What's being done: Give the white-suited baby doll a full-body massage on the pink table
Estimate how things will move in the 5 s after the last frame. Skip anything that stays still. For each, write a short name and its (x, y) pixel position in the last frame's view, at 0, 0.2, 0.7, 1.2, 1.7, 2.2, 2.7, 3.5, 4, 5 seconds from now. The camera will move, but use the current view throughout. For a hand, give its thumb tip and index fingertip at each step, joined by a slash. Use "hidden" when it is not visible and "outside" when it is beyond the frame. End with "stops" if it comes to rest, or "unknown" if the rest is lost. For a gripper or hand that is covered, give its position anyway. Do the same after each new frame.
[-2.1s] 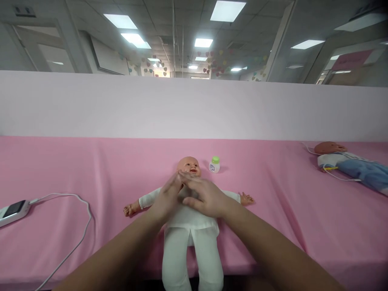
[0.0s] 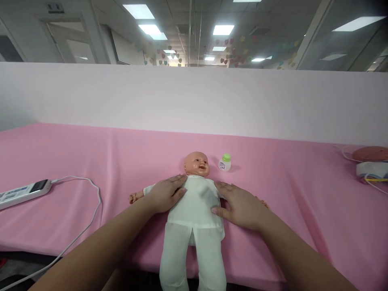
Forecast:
left hand: (185, 190)/(187, 177) (185, 189)/(187, 177) (186, 190)/(189, 178) (186, 240)/(203, 208) (197, 225)/(208, 191) (186, 191)/(192, 179) (186, 192)/(191, 178) outside/(215, 237) (189, 199)/(191, 178) (187, 192)/(187, 176)

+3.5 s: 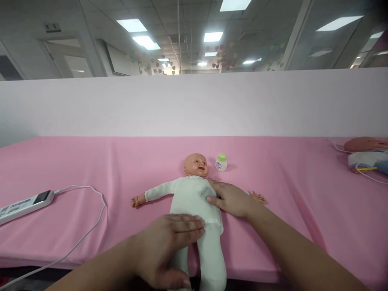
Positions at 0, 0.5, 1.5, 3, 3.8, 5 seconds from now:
baby doll in white suit: (195, 209) (195, 209) (194, 207) (192, 204) (189, 197) (191, 195)
left hand: outside/(211, 231) (188, 199)/(189, 179) (186, 193)/(185, 178) (159, 181)/(158, 181) (150, 175)/(142, 170) (149, 177)/(148, 171)
right hand: (207, 199)/(204, 181) (209, 199)/(204, 182) (200, 199)/(199, 179) (232, 189)/(240, 187) (236, 172)/(239, 174) (240, 173)/(239, 171)

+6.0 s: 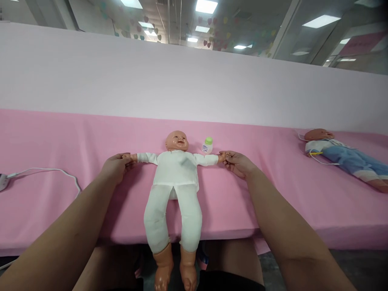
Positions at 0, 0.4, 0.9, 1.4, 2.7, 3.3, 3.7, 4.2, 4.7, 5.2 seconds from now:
right hand: (223, 158)/(222, 154) (220, 156)/(222, 158) (222, 156)/(221, 156) (220, 158)/(223, 162) (222, 158)/(224, 163) (224, 164)/(222, 161) (222, 155)/(223, 162) (223, 161)/(220, 157) (221, 159)/(225, 164) (223, 160)/(220, 156)

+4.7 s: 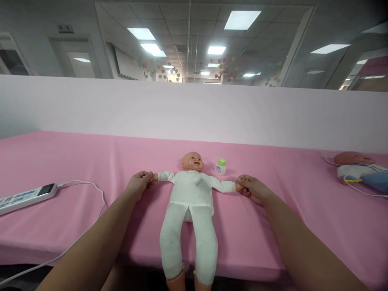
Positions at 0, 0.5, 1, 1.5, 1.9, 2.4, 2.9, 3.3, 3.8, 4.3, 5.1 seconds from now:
left hand: (155, 174)/(152, 178) (154, 178)/(153, 173) (158, 175)/(155, 177) (153, 176)/(153, 174) (156, 176)/(152, 172) (157, 171)/(156, 172) (167, 171)/(166, 171) (178, 191)/(191, 185) (170, 176)/(169, 171) (156, 176)/(156, 174) (180, 186)/(185, 180)
right hand: (237, 181)/(242, 186) (239, 182)/(235, 178) unknown

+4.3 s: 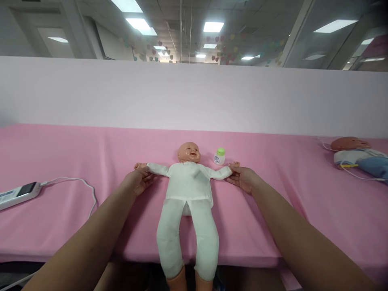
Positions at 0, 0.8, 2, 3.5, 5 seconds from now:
left hand: (150, 169)/(150, 167) (176, 180)/(181, 173) (149, 164)/(148, 166) (151, 163)/(151, 165) (175, 181)/(176, 174)
right hand: (230, 166)/(227, 166) (208, 186)/(199, 182) (231, 163)/(236, 160) (230, 165)/(242, 160) (207, 185)/(201, 178)

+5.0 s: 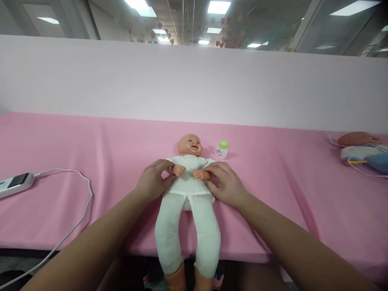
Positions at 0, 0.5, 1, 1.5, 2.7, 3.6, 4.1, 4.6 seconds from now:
left hand: (175, 174)/(176, 168) (150, 159)/(149, 159) (161, 158)/(158, 155) (176, 173)/(185, 168) (149, 157)/(149, 158) (177, 176)/(181, 172) (154, 154)/(155, 155) (151, 154)/(150, 154)
right hand: (209, 180)/(202, 173) (232, 159)/(233, 163) (232, 154)/(240, 147) (209, 182)/(201, 179) (231, 161)/(234, 157) (207, 181)/(199, 178) (233, 153)/(238, 151) (233, 157)/(241, 149)

